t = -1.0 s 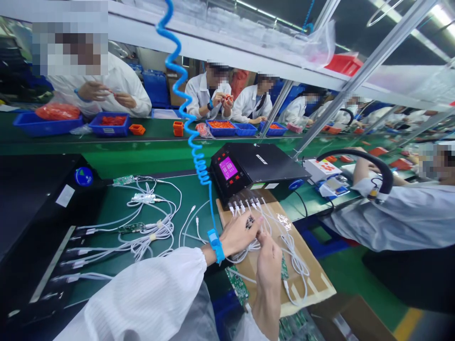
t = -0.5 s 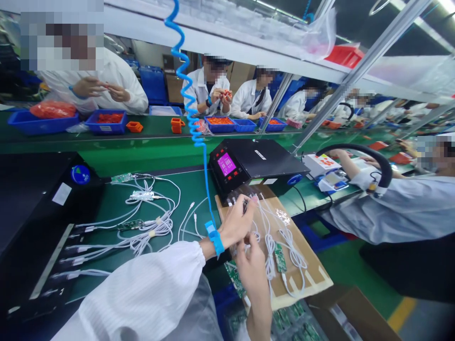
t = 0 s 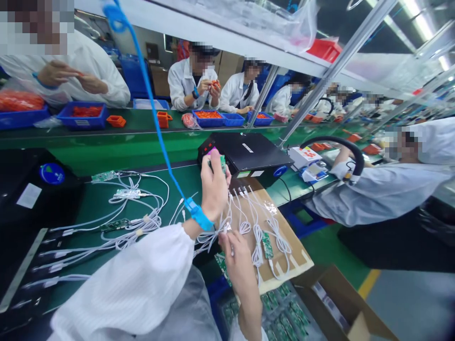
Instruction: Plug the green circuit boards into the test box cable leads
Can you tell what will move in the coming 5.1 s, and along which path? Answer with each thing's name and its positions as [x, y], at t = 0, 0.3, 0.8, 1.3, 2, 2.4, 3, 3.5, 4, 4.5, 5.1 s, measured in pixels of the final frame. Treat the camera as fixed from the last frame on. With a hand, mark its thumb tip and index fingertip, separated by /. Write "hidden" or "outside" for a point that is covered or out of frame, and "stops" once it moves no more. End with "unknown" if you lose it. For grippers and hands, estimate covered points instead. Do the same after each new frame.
bunch of green circuit boards: [222, 164] [232, 199] [218, 219] [232, 221] [238, 211] [238, 213] [239, 205] [246, 229] [268, 223] [274, 226] [267, 206]
green circuit board: [223, 265] [223, 265] [220, 258] [247, 248] [246, 218] [246, 218] [244, 209] hidden hidden hidden hidden
green circuit board: [267, 245] [267, 245] [267, 245] [267, 245] [267, 245] [267, 245] [267, 245] [264, 245] [275, 226] hidden hidden
white test cable: [225, 227] [215, 240] [215, 240] hidden hidden hidden hidden hidden hidden hidden hidden
white test cable: [257, 242] [257, 242] [257, 242] [256, 259] [248, 248] [249, 251] [245, 264] [250, 241] stops
left hand: [223, 154]/[228, 170] [242, 181]/[236, 202] [237, 196]/[229, 211] [250, 218]/[244, 227] [250, 201]/[245, 210] [246, 197]/[243, 210] [246, 189]/[241, 201] [261, 203]/[252, 213] [285, 225]/[276, 223] [285, 219]/[279, 226] [283, 199]/[275, 203]
right hand: [224, 232]/[219, 241] [216, 228]/[220, 221] [220, 262]/[218, 254] [253, 237]/[249, 247] [247, 244]/[249, 259] [243, 250]/[243, 266] [229, 276]/[236, 284] [261, 234]/[259, 227] [287, 228]/[281, 235] [299, 235]/[286, 240] [258, 253]/[257, 264]

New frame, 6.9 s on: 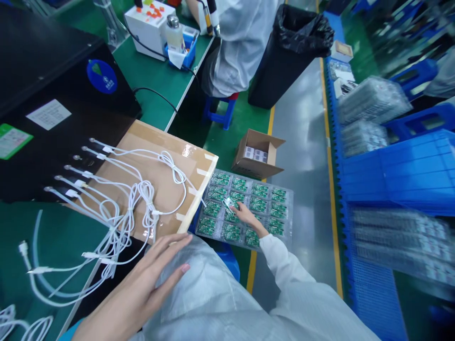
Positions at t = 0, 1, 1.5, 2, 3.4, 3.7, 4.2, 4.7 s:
right hand: [227, 205]/[232, 202] [230, 207]/[235, 205] [231, 207]/[235, 205] [214, 233]/[218, 232] outside outside outside [173, 310]/[166, 289]

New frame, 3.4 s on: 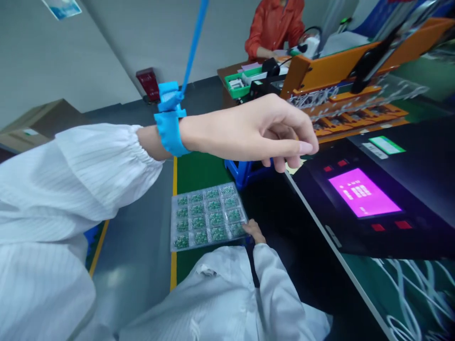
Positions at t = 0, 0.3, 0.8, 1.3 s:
clear plastic tray: [208, 216] [204, 218] [223, 242] [252, 291]
left hand: [320, 160]/[316, 163] [296, 189]/[296, 191] [207, 238]/[207, 246] [183, 270]/[193, 264]
right hand: [241, 219]/[244, 221] [238, 219]/[244, 219] [263, 268]/[267, 262] outside

